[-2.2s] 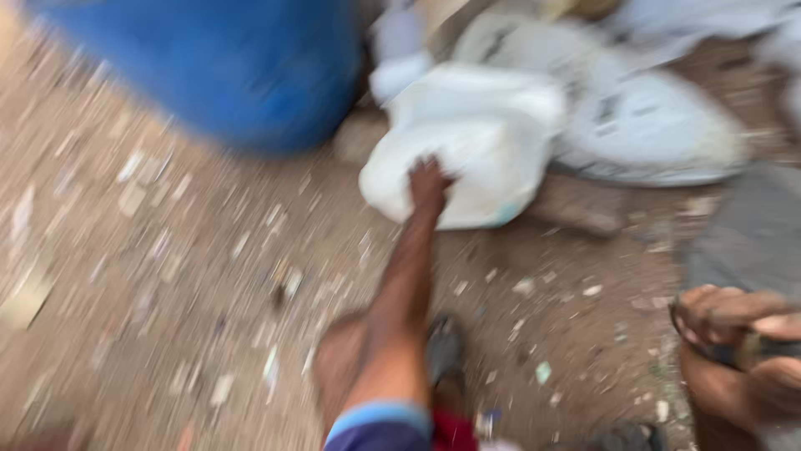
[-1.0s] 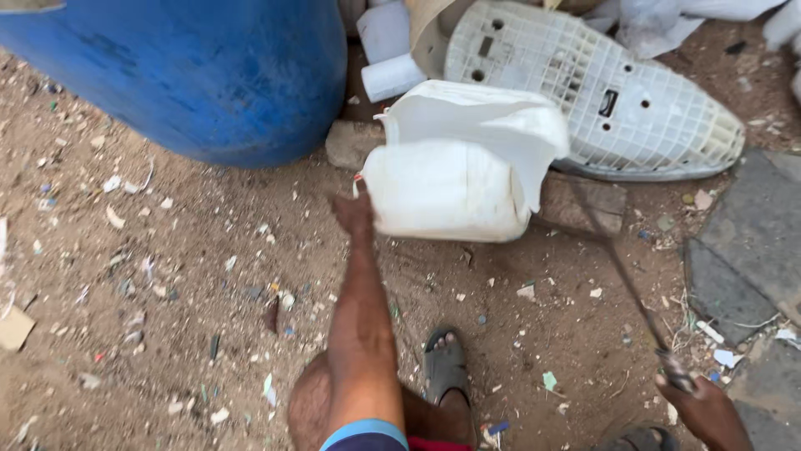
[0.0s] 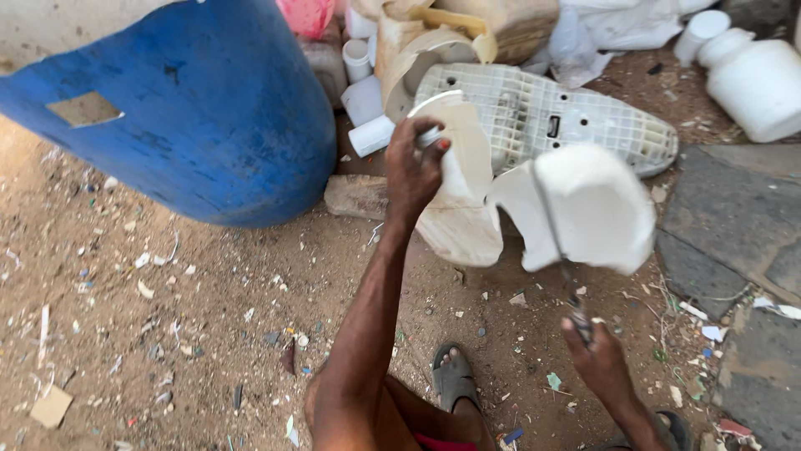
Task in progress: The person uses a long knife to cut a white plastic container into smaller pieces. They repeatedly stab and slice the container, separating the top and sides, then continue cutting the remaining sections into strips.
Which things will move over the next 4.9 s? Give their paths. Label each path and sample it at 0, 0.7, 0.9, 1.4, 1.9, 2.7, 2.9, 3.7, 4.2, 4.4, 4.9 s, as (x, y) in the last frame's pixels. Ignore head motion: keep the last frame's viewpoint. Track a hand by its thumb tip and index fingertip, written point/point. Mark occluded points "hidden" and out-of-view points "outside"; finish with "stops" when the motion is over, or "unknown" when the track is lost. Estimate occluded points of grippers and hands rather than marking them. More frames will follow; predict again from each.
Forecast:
long knife: (561, 257) (639, 228) (659, 222) (613, 184) (565, 179) (548, 240) (561, 268) (599, 272) (571, 273) (576, 269) (545, 240)
white plastic container: (513, 200) (563, 177) (577, 157) (571, 171) (541, 176) (543, 181) (479, 214) (517, 235) (509, 260) (516, 252) (537, 240)
left hand: (449, 138)/(441, 125) (500, 138)/(502, 130) (516, 64)/(518, 51) (476, 174)/(477, 170) (499, 163)/(500, 154) (480, 189)/(484, 185) (458, 212)/(462, 204) (461, 291)/(436, 291) (503, 328)/(468, 319) (498, 322)/(494, 321) (520, 313)/(516, 320)
right hand: (568, 322)/(577, 337) (683, 320)/(673, 337) (686, 326)/(682, 340) (618, 245)/(620, 264) (576, 254)/(582, 271) (555, 299)/(559, 313) (565, 314)/(569, 336) (577, 338)/(565, 350) (561, 345)/(558, 369) (564, 352)/(563, 375) (554, 311)/(557, 327)

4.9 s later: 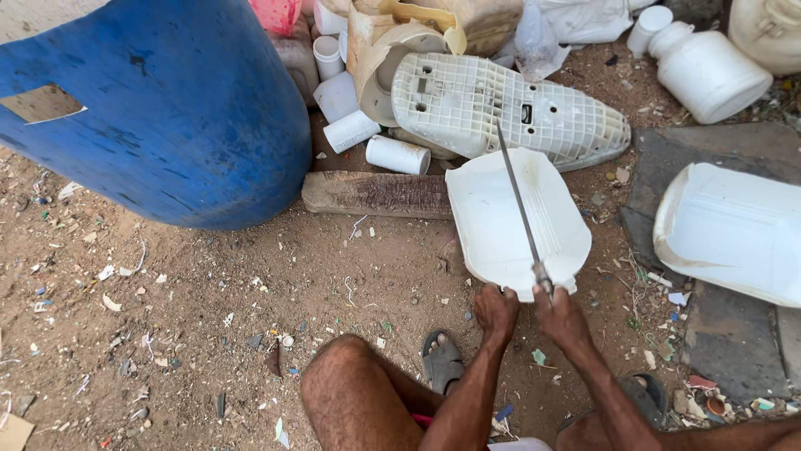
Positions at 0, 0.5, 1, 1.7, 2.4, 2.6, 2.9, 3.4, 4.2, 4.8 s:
long knife: (526, 219) (535, 248) (622, 149) (613, 157) (528, 268) (545, 269) (560, 283) (547, 230) (600, 284) (625, 162)
white plastic container: (517, 223) (522, 235) (646, 155) (647, 164) (503, 258) (505, 253) (522, 253) (525, 169) (487, 225) (519, 230)
left hand: (504, 294)/(501, 300) (514, 297)/(509, 297) (542, 275)/(545, 276) (538, 286)/(540, 291) (479, 299)/(457, 287) (474, 241)/(457, 227) (471, 200)/(478, 188) (457, 151)/(475, 137) (426, 176)/(432, 169) (533, 279)/(536, 263)
right hand: (539, 284)/(541, 300) (541, 283)/(546, 303) (571, 276)/(571, 275) (561, 287)/(558, 295) (544, 311)/(544, 338) (567, 336)/(572, 364) (591, 361)/(593, 388) (568, 314)/(566, 331) (668, 394)/(673, 386) (580, 261)/(579, 274)

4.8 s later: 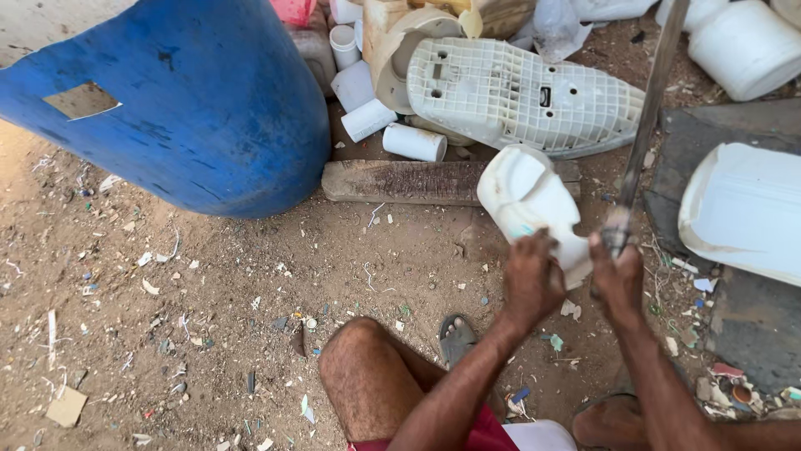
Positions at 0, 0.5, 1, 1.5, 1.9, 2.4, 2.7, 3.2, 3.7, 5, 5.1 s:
long knife: (642, 138) (644, 94) (596, 20) (596, 17) (553, 154) (616, 235) (548, 187) (556, 236) (604, 255) (612, 193) (615, 176)
white plastic container: (532, 210) (556, 232) (522, 141) (515, 119) (495, 110) (499, 117) (495, 118) (494, 116) (498, 118) (530, 131) (528, 159)
left hand: (546, 259)/(549, 243) (512, 242)/(515, 177) (468, 123)/(457, 124) (476, 144)/(467, 112) (468, 119)/(457, 94) (468, 125)/(455, 100) (452, 120)/(442, 96) (448, 132)/(443, 93) (449, 130)/(447, 97) (501, 180)/(523, 165) (498, 212)/(525, 206)
right hand: (594, 240)/(595, 254) (615, 190)/(625, 183) (584, 87)/(593, 81) (584, 54)/(604, 51) (581, 237)/(600, 241) (602, 249)/(609, 248) (580, 267)/(594, 285) (553, 259)/(558, 269) (602, 266)/(607, 268) (609, 285)/(612, 307) (609, 286)/(611, 307)

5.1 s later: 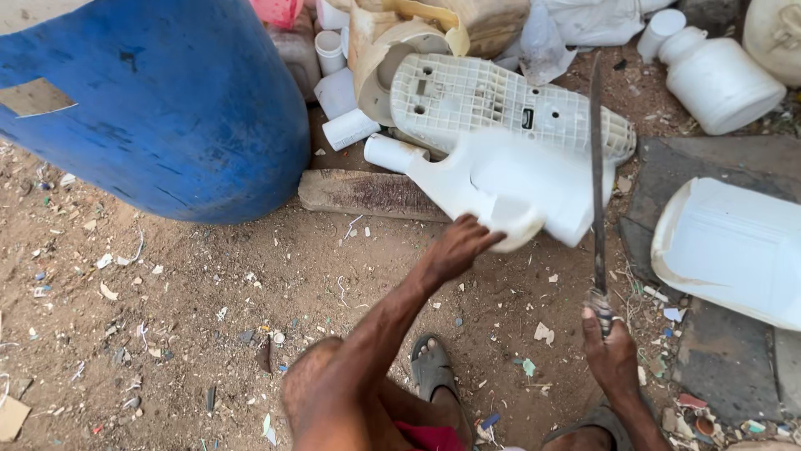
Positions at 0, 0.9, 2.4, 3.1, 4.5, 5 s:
long knife: (598, 207) (532, 276) (734, 206) (600, 328) (655, 235) (710, 241)
white plastic container: (513, 185) (477, 236) (584, 248) (629, 319) hidden hidden
white plastic container half: (731, 251) (731, 251) (731, 251) (731, 251) (731, 251) (749, 237)
left hand: (481, 237)/(508, 233) (430, 270)/(421, 252) (525, 232)/(527, 220) (558, 313)/(537, 288) (599, 238)/(611, 217) (618, 249)/(632, 242)
right hand: (588, 318)/(589, 338) (548, 343)/(562, 365) (699, 310)/(704, 337) (596, 362)/(616, 377) (613, 301)/(601, 312) (658, 307)/(646, 322)

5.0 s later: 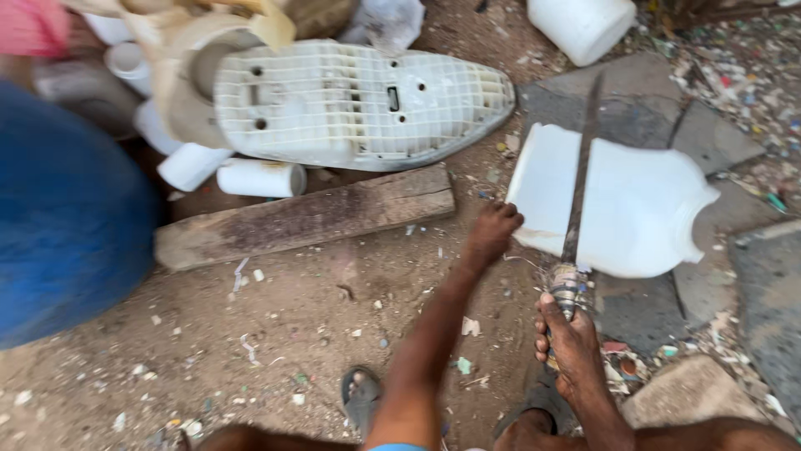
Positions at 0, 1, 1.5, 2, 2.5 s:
long knife: (576, 213) (465, 300) (425, 223) (403, 251) (390, 254)
white plastic container half: (607, 203) (342, 351) outside (271, 388) (265, 368)
left hand: (505, 226)/(516, 215) (322, 345)/(319, 342) (350, 351)/(343, 340) (366, 315)/(371, 316) (381, 306)/(381, 304)
right hand: (545, 297)/(539, 312) (468, 333)/(481, 345) (452, 321)/(463, 331) (433, 318)/(446, 327) (422, 322)/(437, 335)

